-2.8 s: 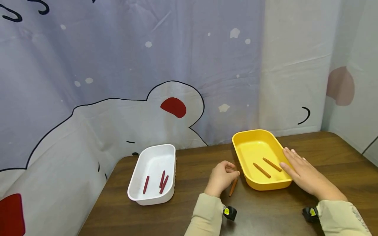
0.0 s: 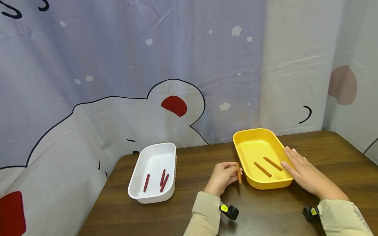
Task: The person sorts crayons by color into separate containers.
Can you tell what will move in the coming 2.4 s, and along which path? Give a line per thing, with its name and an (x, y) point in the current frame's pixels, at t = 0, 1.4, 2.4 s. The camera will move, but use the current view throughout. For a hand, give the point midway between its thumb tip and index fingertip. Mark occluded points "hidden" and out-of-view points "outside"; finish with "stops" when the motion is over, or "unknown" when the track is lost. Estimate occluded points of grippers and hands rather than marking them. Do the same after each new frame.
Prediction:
orange crayon: (239, 173) (256, 162) (266, 175)
left hand: (237, 165) (249, 154) (244, 155)

